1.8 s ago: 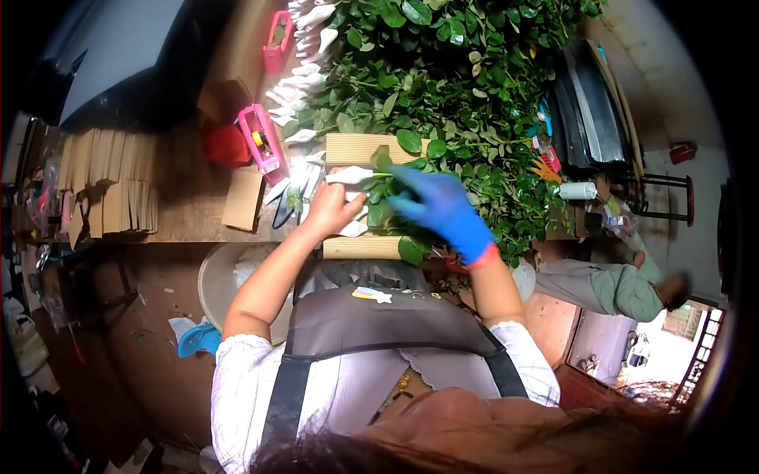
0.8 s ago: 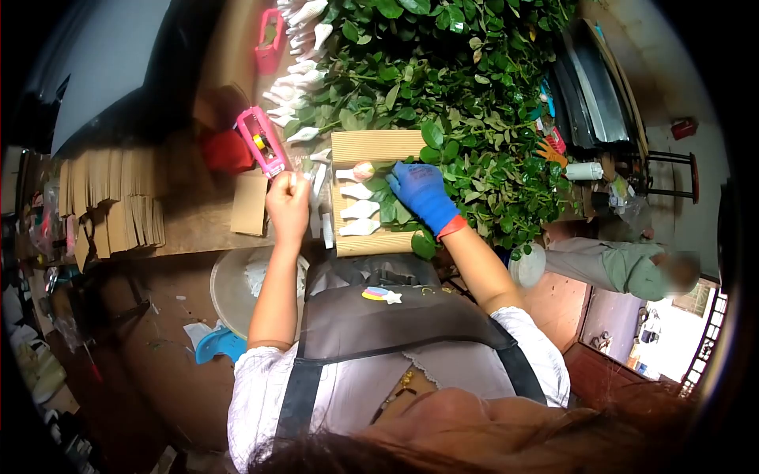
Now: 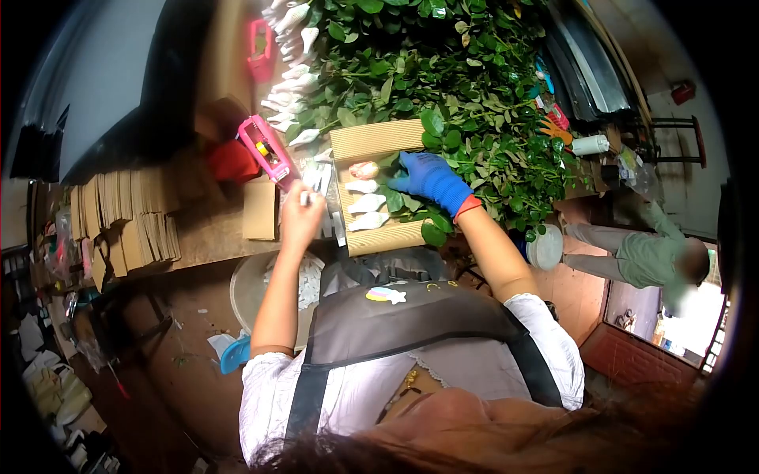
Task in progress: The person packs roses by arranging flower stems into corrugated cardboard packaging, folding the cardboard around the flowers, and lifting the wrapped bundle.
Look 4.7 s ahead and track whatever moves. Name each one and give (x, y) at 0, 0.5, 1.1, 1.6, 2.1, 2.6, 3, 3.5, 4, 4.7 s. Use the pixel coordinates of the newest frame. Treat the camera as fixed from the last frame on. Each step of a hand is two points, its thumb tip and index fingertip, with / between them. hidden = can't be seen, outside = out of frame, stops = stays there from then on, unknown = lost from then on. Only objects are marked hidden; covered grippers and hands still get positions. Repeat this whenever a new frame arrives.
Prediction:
white foam bud sleeve: (363, 186) (339, 183) hidden hidden hidden hidden hidden hidden hidden hidden
white foam bud sleeve: (370, 220) (370, 220) (370, 220) (370, 220) (367, 221) (247, 296) hidden hidden hidden hidden
left hand: (320, 192)/(311, 198) (318, 186)/(320, 198) (358, 204)/(350, 216) (309, 206)/(308, 218) (361, 219)/(352, 227) (301, 268)/(286, 260) (374, 230)/(355, 177) (374, 208)/(355, 178) (370, 194)/(361, 186) (368, 193)/(349, 175)
right hand: (391, 184)/(402, 167) (386, 180)/(400, 163) (392, 195)/(399, 173) (394, 192)/(399, 170) (392, 221)/(396, 211) (398, 215)/(398, 213) (393, 218)/(396, 213) (388, 204)/(392, 198) (384, 195)/(389, 190) (378, 180)/(382, 170)

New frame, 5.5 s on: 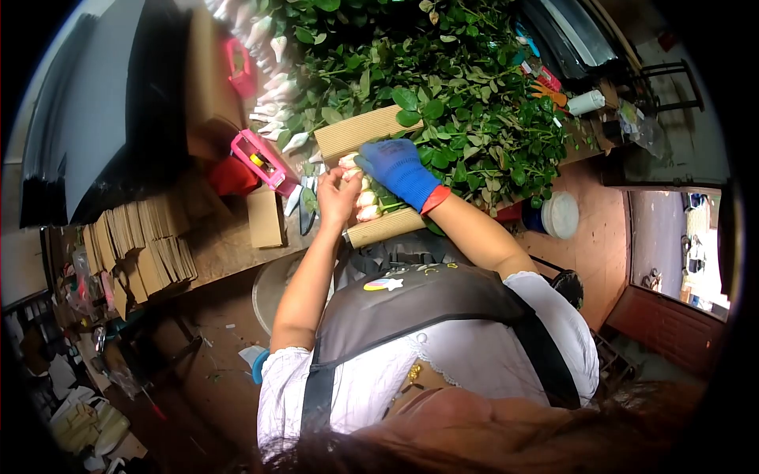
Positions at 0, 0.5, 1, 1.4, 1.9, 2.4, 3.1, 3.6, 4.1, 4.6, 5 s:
bunch of pale pink roses: (366, 190) (365, 191) (370, 188) (362, 163) (365, 166) (406, 170) (406, 170) hidden hidden hidden hidden
small cardboard divider: (266, 217) (266, 217) (266, 217) (264, 231) (257, 226) (372, 184) (369, 186) (368, 165) (354, 165) hidden hidden
left hand: (359, 177)/(349, 175) (360, 177)/(352, 176) (361, 177)/(348, 172) (360, 172)/(335, 166) (360, 172)/(346, 162) (334, 177)/(328, 174) (374, 211)/(356, 167) (355, 177)/(353, 155) (371, 218)/(377, 192) (374, 218)/(377, 197) (344, 220)/(334, 212)
right hand: (357, 162)/(370, 157) (362, 169)/(364, 161) (363, 168)/(356, 158) (261, 222)/(248, 221) (264, 214)/(264, 213) (379, 179)/(395, 187) (436, 240)/(442, 235) (385, 177)/(384, 165) (364, 139)/(363, 120) (382, 187)/(374, 182) (389, 196)/(369, 176)

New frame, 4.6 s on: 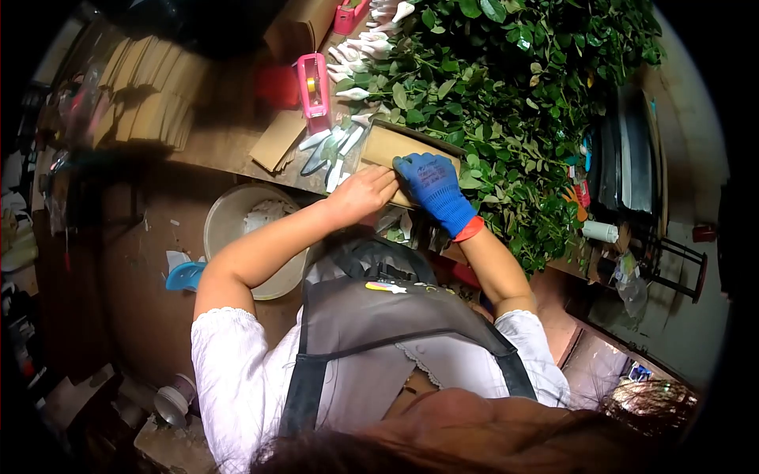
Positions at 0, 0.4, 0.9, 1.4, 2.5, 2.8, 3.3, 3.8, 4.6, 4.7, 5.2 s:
corrugated cardboard wrapper: (406, 166) (405, 168) (400, 166) (400, 168) (401, 168) (400, 168) (395, 168) (397, 166) (424, 164) (424, 164) (417, 172)
black stapler: (318, 159) (318, 159) (331, 165) (327, 151) (352, 171) (326, 175) (332, 187) (348, 186) (381, 184) (421, 189) (477, 206)
left hand: (382, 197)/(397, 182) (355, 182)/(351, 169) (321, 195)/(312, 167) (327, 157)/(336, 164) (337, 191)/(333, 174) (303, 179)/(304, 169) (324, 173)/(320, 170) (350, 118)/(348, 114) (396, 224)/(400, 179) (408, 211)/(418, 161) (414, 202)/(436, 163)
right hand: (405, 177)/(402, 168) (404, 189)/(399, 162) (405, 191)/(400, 162) (407, 190)/(401, 162) (407, 189)/(401, 161) (408, 190)/(400, 161) (411, 187)/(401, 160) (410, 189)/(401, 161) (374, 218)/(407, 158) (416, 218)/(446, 169) (468, 227)/(487, 200)

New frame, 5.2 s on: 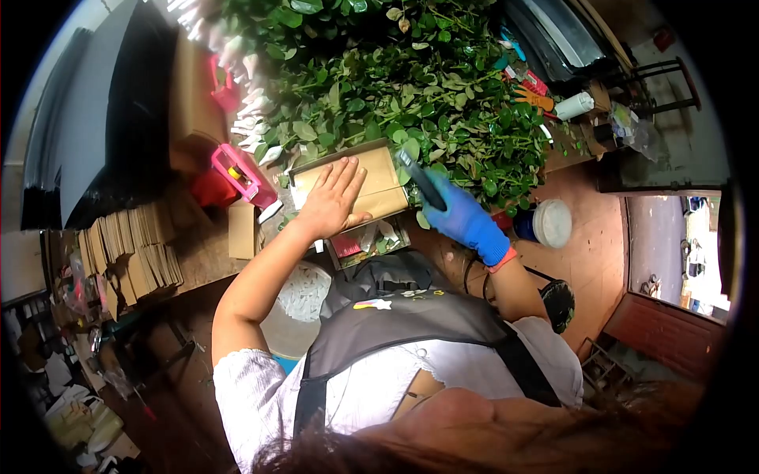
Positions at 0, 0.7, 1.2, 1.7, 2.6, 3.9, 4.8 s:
black stapler: (421, 180) (420, 202) (417, 199) (289, 225) (289, 232) stops
strip of clear tape: hidden hidden hidden hidden hidden (246, 184) (299, 215)
left hand: (368, 214)/(362, 169) (368, 210)/(373, 176) (368, 209)/(371, 175) (300, 229)/(286, 214) (237, 180)/(243, 188) (248, 184)/(255, 192) (288, 180)/(291, 177)
right hand: (425, 205)/(428, 167) (431, 228)/(435, 195) (420, 221)/(428, 193) (356, 189)/(346, 171) (381, 201)/(377, 173) (300, 242)/(289, 218) (323, 249)/(321, 251)

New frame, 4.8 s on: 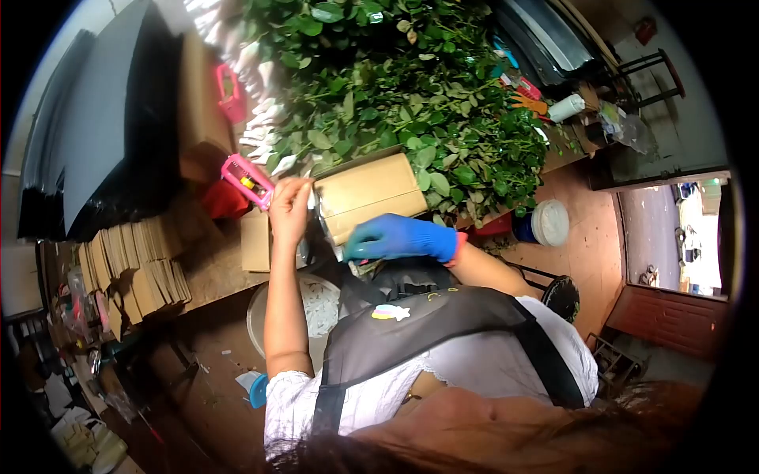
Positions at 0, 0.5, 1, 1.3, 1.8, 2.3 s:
corrugated cardboard wrapper: (369, 197) (369, 197) (369, 197) (369, 197) (369, 197) (405, 182)
strip of clear tape: (326, 219) (426, 191) (419, 190) hidden hidden hidden
left hand: (310, 186)/(312, 183) (409, 140)/(414, 119) (420, 157)/(418, 137) (341, 205)/(335, 192) (276, 239)/(270, 232) (336, 186)/(366, 170)
right hand: (357, 250)/(352, 254) (435, 224)/(425, 230) (422, 231)/(422, 236) (426, 174)/(416, 154) (318, 244)/(316, 228) (417, 222)/(426, 195)

